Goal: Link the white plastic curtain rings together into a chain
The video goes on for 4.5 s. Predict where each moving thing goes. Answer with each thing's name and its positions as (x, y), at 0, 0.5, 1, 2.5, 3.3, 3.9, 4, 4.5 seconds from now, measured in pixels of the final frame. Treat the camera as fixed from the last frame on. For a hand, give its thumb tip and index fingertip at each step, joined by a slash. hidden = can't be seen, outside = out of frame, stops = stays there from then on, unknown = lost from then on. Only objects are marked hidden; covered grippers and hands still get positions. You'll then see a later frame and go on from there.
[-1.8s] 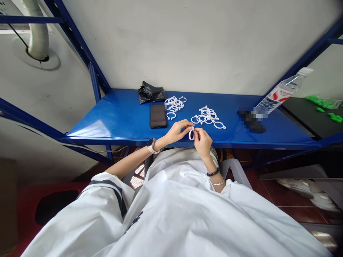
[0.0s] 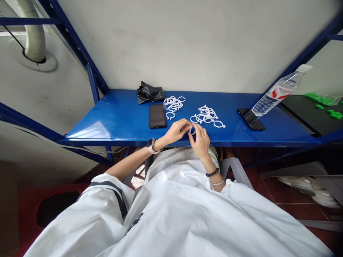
white plastic curtain ring: (192, 131) (194, 132) (193, 130) (189, 126) (186, 123) stops
left hand: (192, 126)/(192, 127) (193, 130)/(191, 131) (191, 126)/(190, 129) (190, 131)/(190, 117) stops
right hand: (189, 132)/(191, 123) (193, 133)/(190, 129) (190, 129)/(189, 127) (190, 125)/(190, 123) stops

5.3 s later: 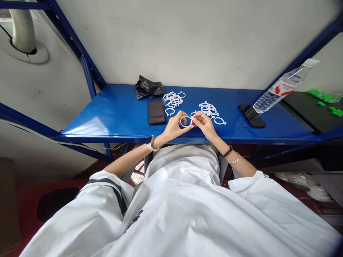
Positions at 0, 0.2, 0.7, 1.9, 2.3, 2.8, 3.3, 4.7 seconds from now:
left hand: (194, 126)/(188, 119) (195, 126)/(188, 119) (194, 127)/(188, 119) (194, 128)/(187, 120) (193, 125)/(186, 118) (190, 120)/(187, 124) (190, 121)/(186, 126) (189, 123)/(186, 128)
right hand: (193, 119)/(193, 119) (193, 119)/(194, 120) (193, 120)/(194, 120) (193, 120)/(193, 120) (190, 123)/(190, 126) (193, 118)/(192, 121) (192, 120)/(191, 119) (191, 123)/(189, 121)

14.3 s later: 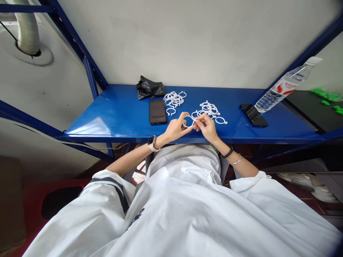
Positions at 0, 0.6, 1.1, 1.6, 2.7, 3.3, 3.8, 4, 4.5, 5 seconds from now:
white plastic curtain ring: (188, 121) (188, 121) (188, 121) (188, 121) (188, 122) (190, 116) (203, 114) stops
white plastic curtain ring: (171, 111) (171, 111) (171, 111) (171, 111) (171, 111) (171, 111) (175, 111) (176, 111) (179, 113) (187, 122)
left hand: (194, 127)/(190, 117) (193, 127)/(190, 117) (194, 127)/(190, 117) (194, 127)/(191, 118) (194, 126)/(190, 119) (189, 120)/(188, 115) (186, 124)/(184, 120) (186, 124)/(184, 121) (187, 125)/(187, 121) (187, 125)/(189, 123)
right hand: (196, 120)/(195, 121) (195, 120)/(195, 122) (195, 120)/(196, 122) (195, 121)/(197, 123) (195, 123)/(195, 123) (196, 118)/(198, 119) (208, 113)/(209, 113) (207, 115)/(207, 112) (206, 115)/(205, 113) (201, 120)/(197, 119)

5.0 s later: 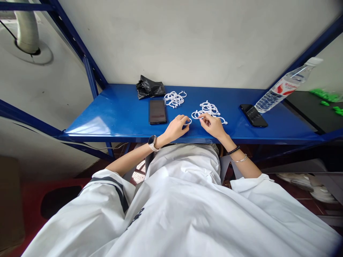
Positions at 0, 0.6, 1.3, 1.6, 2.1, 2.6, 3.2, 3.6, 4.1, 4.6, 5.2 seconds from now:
white plastic curtain ring: (187, 121) (194, 125) (194, 128) (195, 128) (193, 127) (194, 126) (194, 124) (193, 124) (191, 122) stops
left hand: (187, 125)/(189, 123) (194, 130)/(194, 132) (193, 122)/(194, 122) (193, 122)/(192, 124) (192, 121)/(191, 124) (191, 119)/(191, 122) (195, 130)/(195, 117) (196, 128)/(194, 119) (194, 128)/(194, 117) (193, 130)/(196, 121) (193, 128)/(194, 120)
right hand: (201, 120)/(198, 119) (195, 122)/(197, 124) (194, 124)/(193, 125) (194, 124)/(193, 125) (190, 131)/(191, 125) (191, 131)/(192, 123) (192, 130)/(190, 119) (192, 129)/(189, 119) (193, 126)/(189, 120) (193, 126)/(193, 123) (194, 126)/(193, 120)

